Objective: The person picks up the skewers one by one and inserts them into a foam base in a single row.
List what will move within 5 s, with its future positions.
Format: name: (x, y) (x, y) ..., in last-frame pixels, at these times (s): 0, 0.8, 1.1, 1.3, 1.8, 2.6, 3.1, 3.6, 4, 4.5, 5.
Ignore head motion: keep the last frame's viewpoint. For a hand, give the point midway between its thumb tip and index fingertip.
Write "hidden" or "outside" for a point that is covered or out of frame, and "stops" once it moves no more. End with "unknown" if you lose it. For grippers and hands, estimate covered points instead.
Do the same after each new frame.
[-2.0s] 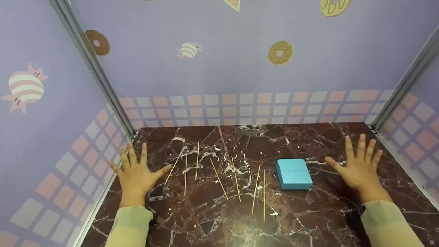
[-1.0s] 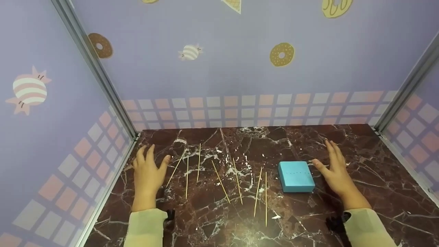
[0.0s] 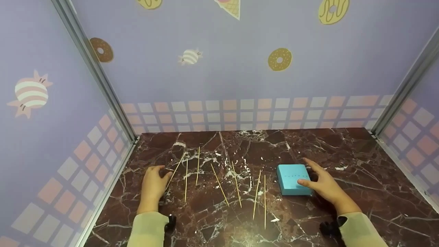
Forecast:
thin wooden skewer: (176, 170) (176, 170) (175, 170) (174, 171) (173, 154) (179, 147) (207, 139) (216, 137) (226, 139) (249, 138) (278, 143)
left hand: (166, 166) (169, 173) (168, 174) (167, 173) (167, 164) (178, 152) (207, 145) (219, 142) (227, 143) (249, 140) (276, 142)

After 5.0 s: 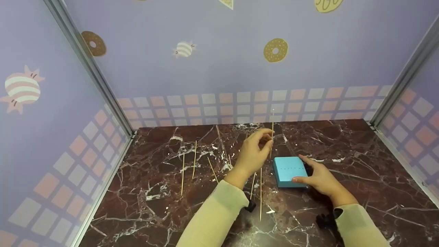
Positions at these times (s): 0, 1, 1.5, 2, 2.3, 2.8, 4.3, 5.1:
thin wooden skewer: (272, 135) (303, 144) (306, 145) (307, 147) stops
left hand: (271, 134) (301, 145) (305, 146) (306, 149) (306, 151) (306, 154) (268, 152) (205, 140)

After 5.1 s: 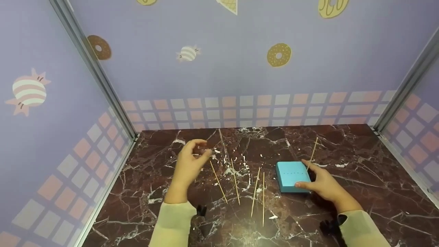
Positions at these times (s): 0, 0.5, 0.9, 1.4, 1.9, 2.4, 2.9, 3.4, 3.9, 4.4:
thin wooden skewer: (185, 178) (185, 178) (185, 178) (184, 177) (185, 177) (187, 172) (192, 158) (206, 146) (231, 146) (244, 142)
left hand: (208, 144) (186, 153) (182, 164) (184, 173) (182, 176) (186, 166) (191, 153) (204, 144) (229, 144) (242, 141)

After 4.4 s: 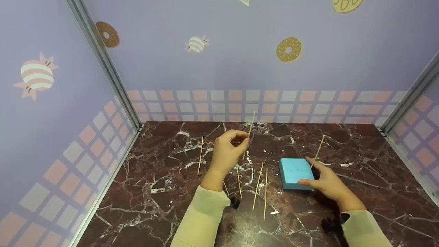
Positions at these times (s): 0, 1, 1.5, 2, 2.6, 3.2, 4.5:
thin wooden skewer: (249, 137) (270, 139) (289, 146) (302, 148) (311, 151) (310, 152) (314, 152)
left hand: (247, 135) (269, 136) (287, 142) (300, 146) (310, 149) (308, 151) (311, 154)

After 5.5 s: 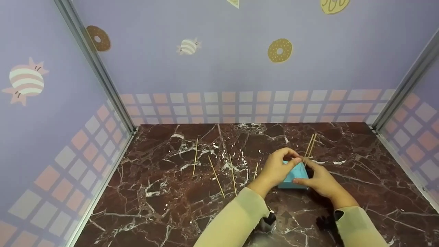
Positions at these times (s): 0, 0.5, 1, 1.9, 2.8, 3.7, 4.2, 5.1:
thin wooden skewer: (195, 158) (195, 158) (195, 158) (195, 158) (195, 157) (196, 139) (203, 137) (216, 136)
left hand: (298, 156) (280, 152) (233, 137) (197, 153) (193, 155) (195, 143) (202, 136) (216, 133)

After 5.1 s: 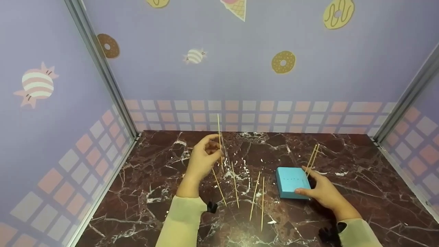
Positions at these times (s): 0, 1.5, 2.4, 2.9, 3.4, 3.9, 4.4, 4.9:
thin wooden skewer: (221, 143) (270, 149) (292, 155) (297, 155) (302, 156) (303, 156) (303, 159) (305, 161)
left hand: (220, 141) (269, 148) (292, 155) (296, 154) (301, 156) (301, 157) (301, 160) (302, 162)

